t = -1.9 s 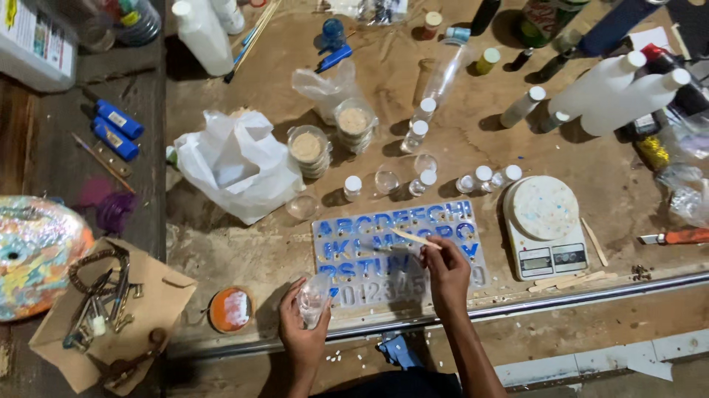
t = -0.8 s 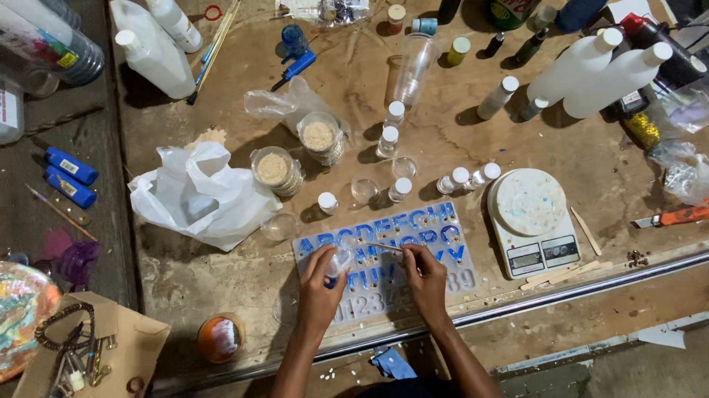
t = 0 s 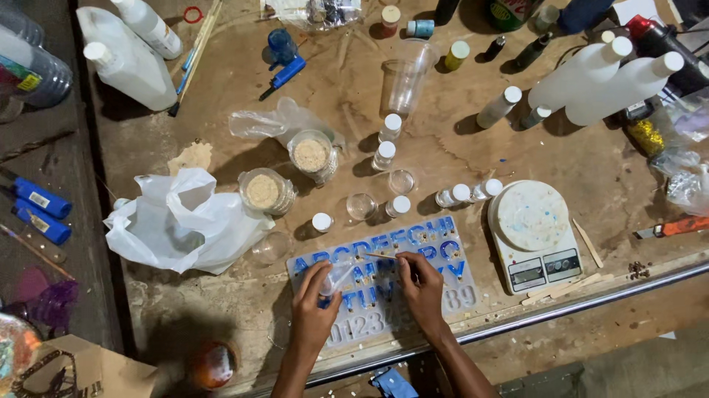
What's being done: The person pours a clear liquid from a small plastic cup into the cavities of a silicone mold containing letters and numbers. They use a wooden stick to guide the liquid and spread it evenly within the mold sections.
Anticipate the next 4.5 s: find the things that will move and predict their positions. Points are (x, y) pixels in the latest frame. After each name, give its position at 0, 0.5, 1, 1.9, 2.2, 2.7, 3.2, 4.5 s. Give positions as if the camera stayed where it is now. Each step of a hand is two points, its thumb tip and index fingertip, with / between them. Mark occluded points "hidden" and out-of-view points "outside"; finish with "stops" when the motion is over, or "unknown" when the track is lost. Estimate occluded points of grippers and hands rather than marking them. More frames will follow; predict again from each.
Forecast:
small clear plastic cup: (337, 279) (339, 277) (338, 277) (339, 272) (336, 267) (338, 274) (341, 279) (350, 267)
flat wooden stick: (382, 256) (379, 259) (379, 258) (380, 257) (380, 258) (381, 259) (384, 262) (403, 259)
left hand: (338, 291)/(333, 266) (337, 290)/(334, 267) (340, 289)/(335, 267) (340, 281)/(334, 263) (339, 277)/(333, 258) (340, 284)/(336, 266) (343, 292)/(338, 270) (354, 279)/(349, 255)
right hand: (402, 262)/(395, 257) (399, 264)/(393, 261) (398, 264)/(393, 261) (398, 263)/(392, 261) (399, 262)/(393, 260) (400, 264)/(395, 262) (404, 268)/(399, 264) (422, 265)/(415, 263)

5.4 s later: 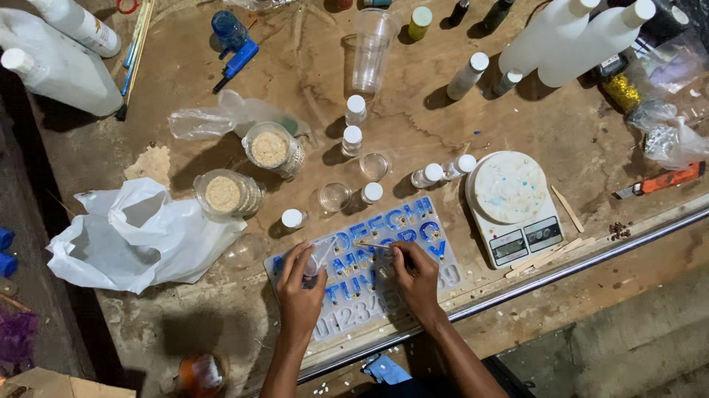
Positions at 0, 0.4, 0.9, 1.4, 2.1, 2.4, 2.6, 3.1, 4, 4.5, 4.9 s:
small clear plastic cup: (318, 258) (313, 262) (318, 270) (319, 268) (312, 294) (309, 324) (309, 327) (307, 334) (306, 346) (295, 340) (292, 343)
flat wooden stick: (378, 245) (375, 247) (355, 243) (356, 243) (344, 278) (345, 315) (351, 325) (354, 310) (336, 335) (371, 320) (360, 261)
left hand: (322, 267)/(314, 246) (319, 271)/(309, 251) (320, 281)/(314, 263) (321, 281)/(314, 259) (327, 295)/(309, 275) (333, 321)/(312, 298) (332, 326)/(308, 303) (331, 335)/(302, 308) (329, 346)/(300, 319) (317, 341)/(285, 314) (310, 339)/(281, 325)
right hand: (396, 251)/(390, 247) (392, 251)/(386, 248) (373, 246)/(367, 243) (371, 238)/(364, 237) (375, 289)/(363, 283) (373, 334)/(363, 324) (383, 344)/(372, 336) (384, 317)/(375, 306) (371, 361)/(363, 350) (394, 329)/(387, 317) (373, 273)/(365, 265)

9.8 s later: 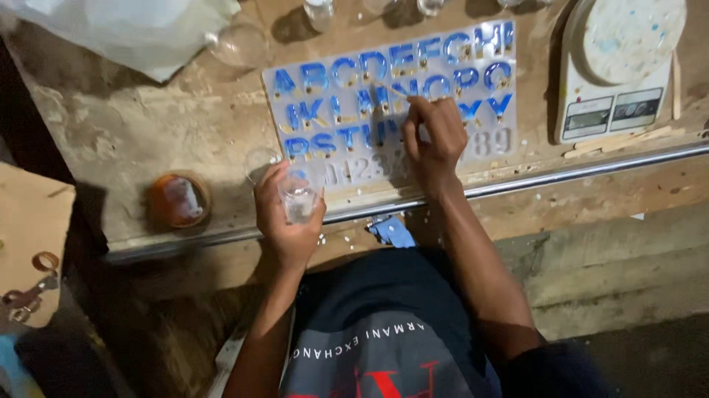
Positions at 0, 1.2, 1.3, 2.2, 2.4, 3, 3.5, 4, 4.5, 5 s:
small clear plastic cup: (299, 192) (299, 193) (299, 193) (299, 191) (299, 192) (299, 192) (298, 191) (298, 191) (299, 190) (342, 128)
flat wooden stick: (400, 92) (386, 69) (389, 69) (394, 91) (395, 88) (398, 86) (397, 79) (402, 70) (403, 70) (449, 65)
left hand: (321, 187)/(287, 171) (315, 186)/(284, 169) (316, 186)/(285, 170) (316, 187)/(283, 168) (317, 186)/(282, 168) (316, 187)/(282, 169) (315, 186)/(281, 167) (314, 186)/(282, 168) (314, 186)/(280, 167) (362, 135)/(336, 97)
right hand: (411, 110)/(406, 104) (406, 89)/(401, 81) (409, 88)/(402, 81) (416, 111)/(409, 103) (414, 108)/(410, 99) (417, 107)/(414, 98) (417, 86)/(410, 86) (424, 79)/(414, 79) (427, 81)/(421, 80) (483, 76)/(474, 70)

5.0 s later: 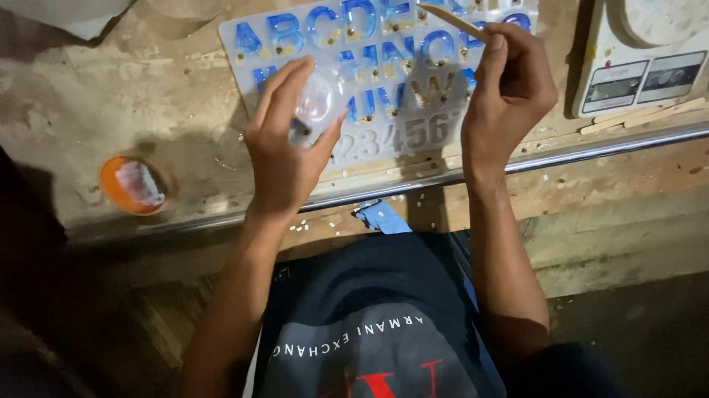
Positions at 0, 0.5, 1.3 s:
small clear plastic cup: (318, 103) (346, 35) (366, 34)
flat wooden stick: (454, 21) (452, 4) (450, 4)
left hand: (344, 110)/(308, 63) (345, 55)/(343, 5) (363, 55)/(364, 10)
right hand: (498, 38)/(487, 28) (491, 18)/(475, 12) (485, 18)/(471, 12)

